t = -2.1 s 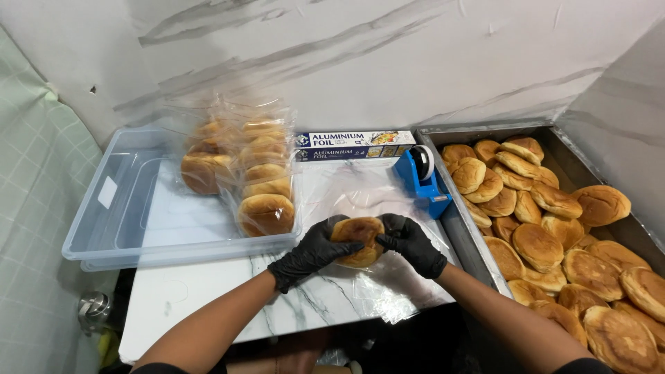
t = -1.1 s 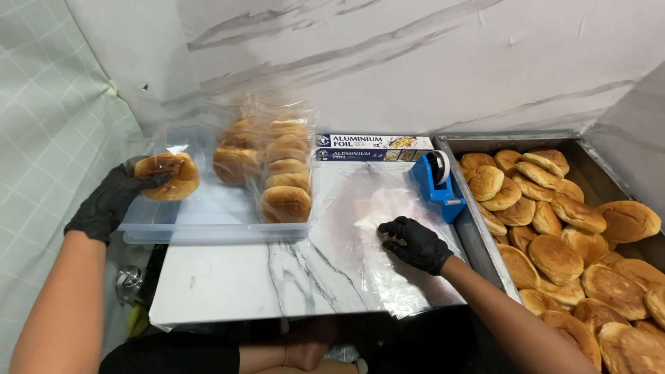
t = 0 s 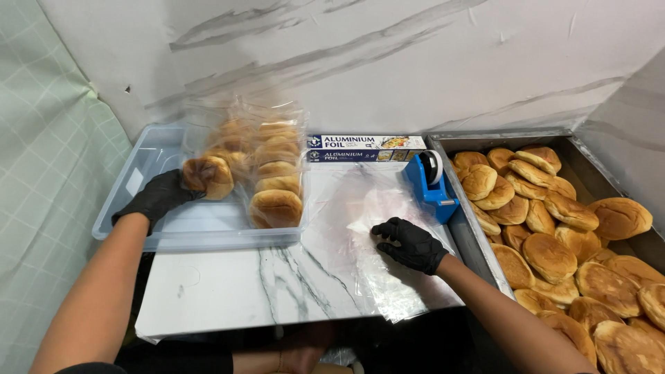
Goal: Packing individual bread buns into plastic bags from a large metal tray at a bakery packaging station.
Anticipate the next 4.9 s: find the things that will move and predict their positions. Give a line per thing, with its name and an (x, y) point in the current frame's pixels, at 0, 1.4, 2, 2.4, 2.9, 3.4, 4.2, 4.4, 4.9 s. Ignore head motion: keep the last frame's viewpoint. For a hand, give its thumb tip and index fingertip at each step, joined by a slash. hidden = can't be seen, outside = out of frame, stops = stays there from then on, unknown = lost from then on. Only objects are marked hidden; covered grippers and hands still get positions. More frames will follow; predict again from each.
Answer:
clear plastic bag: hidden hidden (384, 265) (383, 266) (371, 248) (364, 240) (370, 249) (369, 251) (368, 254)
left hand: (211, 199)/(190, 186) (369, 257)/(372, 226) (363, 256)/(372, 232) (368, 247)/(375, 239) (341, 206)/(358, 218) (351, 221)/(353, 209) (350, 222)/(356, 210) (353, 217)/(355, 214) (349, 226)/(349, 224)
right hand: (380, 244)/(374, 232) (380, 242)/(378, 232) (386, 230)/(386, 210) (396, 223)/(385, 212) (363, 253)/(354, 249) (377, 238)/(373, 222) (379, 227)/(379, 226) (378, 224)/(376, 229) (378, 222)/(376, 221)

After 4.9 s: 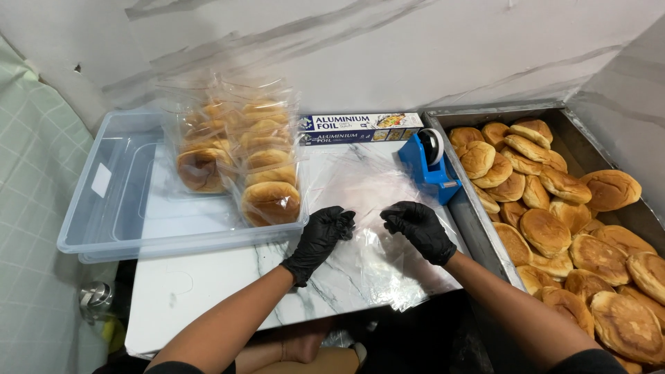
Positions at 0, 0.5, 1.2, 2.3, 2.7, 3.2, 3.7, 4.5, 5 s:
left hand: (349, 216)/(349, 214) (360, 217)/(355, 216) (359, 242)/(378, 220) (363, 225)/(359, 210) (361, 224)/(357, 208) (361, 222)/(358, 210) (364, 225)/(359, 222) (351, 210)/(352, 226) (353, 218)/(354, 224)
right hand: (383, 213)/(380, 211) (389, 208)/(388, 200) (372, 262)/(379, 199) (392, 215)/(389, 199) (394, 212)/(385, 203) (386, 214)/(385, 204) (391, 215)/(391, 210) (392, 213)/(388, 216) (400, 205)/(393, 210)

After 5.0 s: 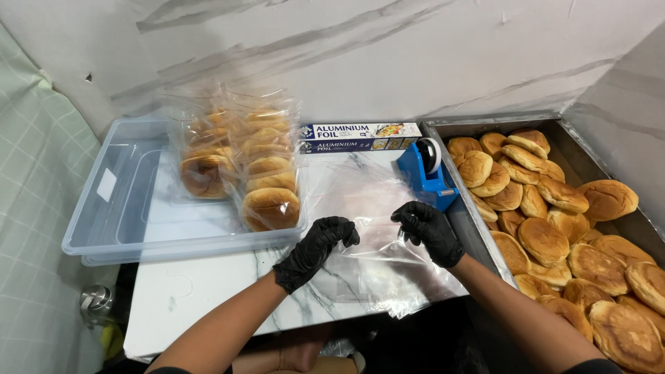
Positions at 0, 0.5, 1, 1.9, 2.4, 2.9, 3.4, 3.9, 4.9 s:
clear plastic bag: (380, 260) (382, 253) (383, 231) (377, 264) (376, 276) (379, 267) (383, 258) (377, 268) (380, 266)
left hand: (353, 224)/(354, 230) (358, 227)/(356, 225) (359, 232)/(358, 224) (354, 226)/(367, 217) (366, 235)/(368, 233) (359, 228)/(356, 239) (355, 227)/(349, 231) (355, 221)/(353, 239) (353, 218)/(358, 241)
right hand: (399, 212)/(393, 216) (397, 215)/(396, 210) (418, 196)/(415, 192) (396, 218)/(392, 227) (388, 229)/(388, 236) (394, 220)/(393, 232) (397, 217)/(397, 217) (386, 239)/(381, 245) (388, 223)/(391, 241)

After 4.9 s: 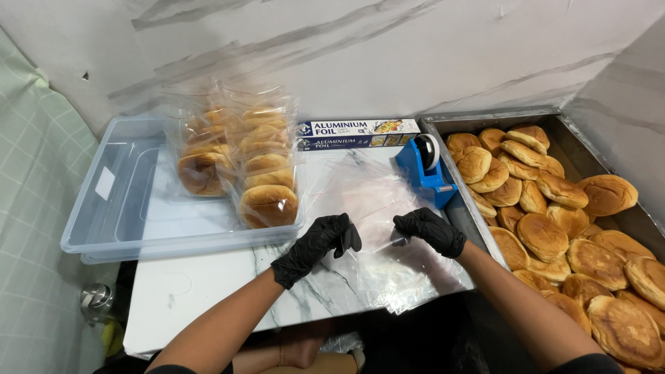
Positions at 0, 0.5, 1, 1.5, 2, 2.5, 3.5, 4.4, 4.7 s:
clear plastic bag: (378, 262) (377, 259) (377, 257) (392, 257) (387, 261) (380, 266) (387, 264) (373, 274) (375, 269)
round golden bread bun: (542, 237) (542, 237) (542, 237) (542, 237) (542, 237) (542, 237) (533, 229) (454, 172) (391, 183)
left hand: (352, 215)/(357, 238) (353, 217)/(354, 230) (345, 207)/(351, 226) (356, 228)/(357, 235) (360, 237)/(360, 244) (356, 243)/(360, 241) (355, 238)/(357, 245) (352, 229)/(357, 238) (354, 225)/(358, 229)
right hand: (387, 219)/(390, 237) (387, 210)/(387, 225) (396, 212)/(392, 221) (406, 208)/(403, 201) (490, 170)/(492, 171) (575, 243)/(599, 245) (525, 219)/(554, 216) (463, 162)/(477, 158) (385, 181)/(397, 166)

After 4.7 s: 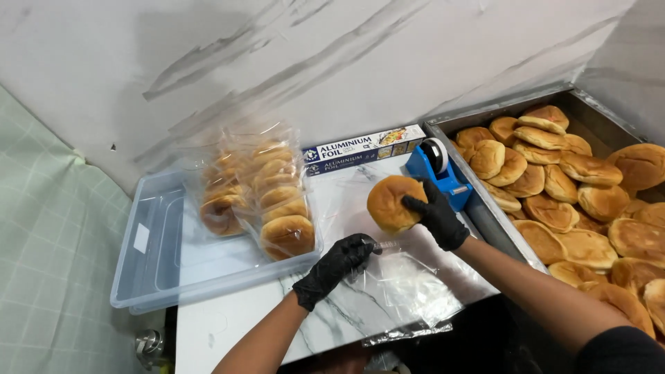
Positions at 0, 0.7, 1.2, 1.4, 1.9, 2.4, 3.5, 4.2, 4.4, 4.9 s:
clear plastic bag: (400, 286) (402, 282) (398, 275) (394, 283) (389, 292) (379, 278) (382, 271) (380, 262) stops
round golden bread bun: (396, 203) (392, 219) (394, 243) (393, 257) (387, 269) (375, 254) (379, 253) (379, 244) (379, 245) (378, 254)
left hand: (373, 244)/(377, 247) (373, 249)/(374, 249) (367, 242)/(363, 242) (366, 240)/(361, 244) (373, 243)/(364, 248) (359, 229)/(349, 240) (359, 227)/(358, 226) (363, 230)/(369, 222) (364, 229)/(370, 219) (358, 225)/(364, 216)
right hand: (396, 196)/(406, 178) (402, 211)/(397, 184) (390, 231)/(378, 210) (384, 245)/(370, 225) (379, 242)/(368, 226) (384, 249)/(377, 221) (390, 238)/(380, 215) (393, 217)/(394, 211) (397, 215)/(396, 209) (399, 216)/(395, 217)

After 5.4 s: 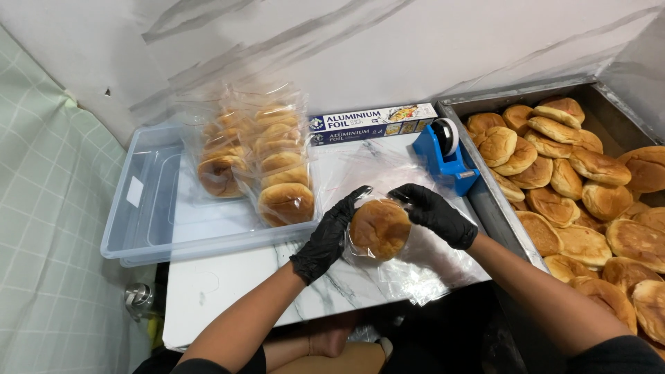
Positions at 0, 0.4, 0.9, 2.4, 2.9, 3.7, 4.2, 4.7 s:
clear plastic bag: (377, 235) (376, 247) (375, 258) (357, 269) (362, 278) (362, 273) (354, 267) (350, 268)
round golden bread bun: (379, 229) (381, 236) (378, 246) (364, 267) (366, 286) (363, 280) (356, 275) (351, 275)
left hand: (357, 195)/(364, 186) (352, 207)/(367, 192) (357, 220)/(363, 213) (372, 235)/(363, 233) (375, 235)/(371, 232) (371, 224)/(365, 226) (368, 223)/(360, 227) (362, 219)/(360, 219)
right hand: (400, 209)/(391, 190) (389, 226)/(388, 193) (388, 230)/(384, 198) (377, 259)/(367, 237) (380, 260)/(378, 258) (369, 249)/(366, 242) (371, 260)/(370, 243) (372, 237)/(369, 229)

